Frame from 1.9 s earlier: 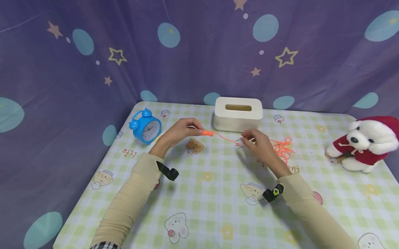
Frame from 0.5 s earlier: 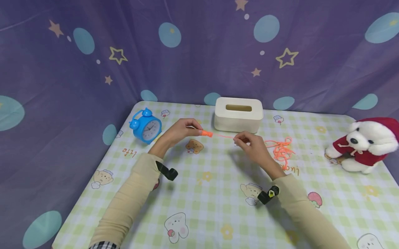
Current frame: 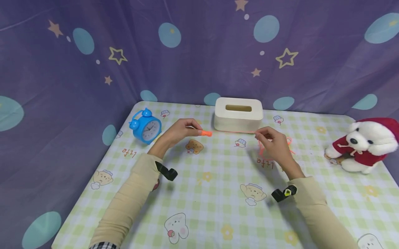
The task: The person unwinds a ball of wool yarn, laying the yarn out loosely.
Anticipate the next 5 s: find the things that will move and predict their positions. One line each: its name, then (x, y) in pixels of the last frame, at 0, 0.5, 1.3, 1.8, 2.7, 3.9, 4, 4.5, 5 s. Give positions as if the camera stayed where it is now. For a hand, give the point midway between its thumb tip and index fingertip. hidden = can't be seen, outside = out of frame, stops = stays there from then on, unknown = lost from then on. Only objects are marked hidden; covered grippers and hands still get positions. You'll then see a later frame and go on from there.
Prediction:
right hand: (252, 134) (272, 131) (295, 130) (302, 135) (280, 137) (221, 143) (222, 143) (238, 139) (260, 135)

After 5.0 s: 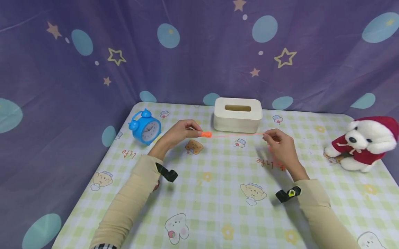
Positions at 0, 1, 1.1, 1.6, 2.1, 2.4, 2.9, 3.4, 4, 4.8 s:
right hand: (259, 135) (288, 137) (288, 138) (292, 138) (300, 136) (305, 136) (307, 138) (296, 141) (238, 140) (222, 148)

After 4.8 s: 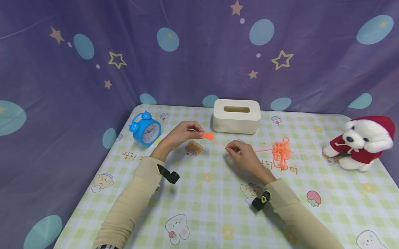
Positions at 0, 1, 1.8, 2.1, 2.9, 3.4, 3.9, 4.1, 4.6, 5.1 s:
left hand: (199, 134) (198, 134) (195, 134) (194, 133) (197, 133) (202, 135) (204, 135) (201, 132) (203, 127) (198, 129)
right hand: (222, 149) (256, 136) (283, 132) (298, 133) (290, 142) (251, 136) (219, 145) (221, 145) (231, 145) (239, 143)

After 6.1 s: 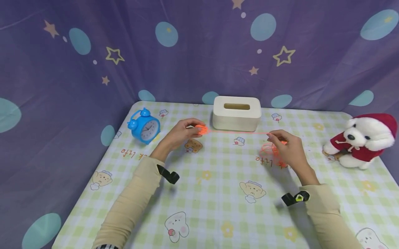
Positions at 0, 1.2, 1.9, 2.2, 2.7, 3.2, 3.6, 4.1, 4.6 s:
orange wool yarn ball: (202, 129) (202, 128) (197, 124) (195, 123) (193, 122) (200, 124) (204, 126) stops
left hand: (199, 127) (198, 126) (192, 121) (191, 120) (187, 119) (194, 122) (198, 125) stops
right hand: (264, 135) (285, 140) (287, 139) (289, 140) (290, 145) (281, 140) (242, 136) (212, 141) (211, 143)

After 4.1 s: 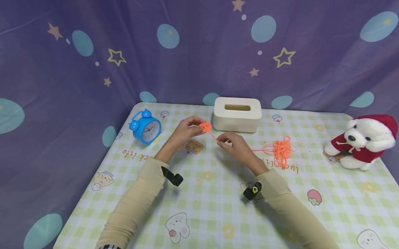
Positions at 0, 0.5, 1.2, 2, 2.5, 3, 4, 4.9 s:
orange wool yarn ball: (205, 127) (205, 127) (204, 131) (201, 129) (200, 128) (198, 125) stops
left hand: (199, 126) (200, 126) (201, 127) (199, 125) (197, 126) (194, 123) stops
right hand: (213, 142) (211, 144) (234, 129) (247, 130) (270, 123) (289, 127) (310, 125) (285, 135)

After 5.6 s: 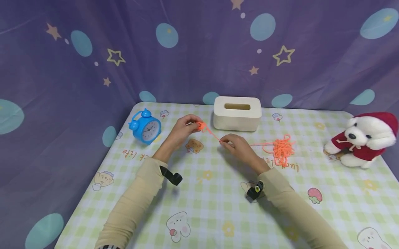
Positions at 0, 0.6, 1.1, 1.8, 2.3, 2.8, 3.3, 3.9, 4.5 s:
right hand: (216, 142) (239, 139) (268, 131) (292, 133) (297, 136) (297, 141) (283, 131) (218, 141) (235, 134)

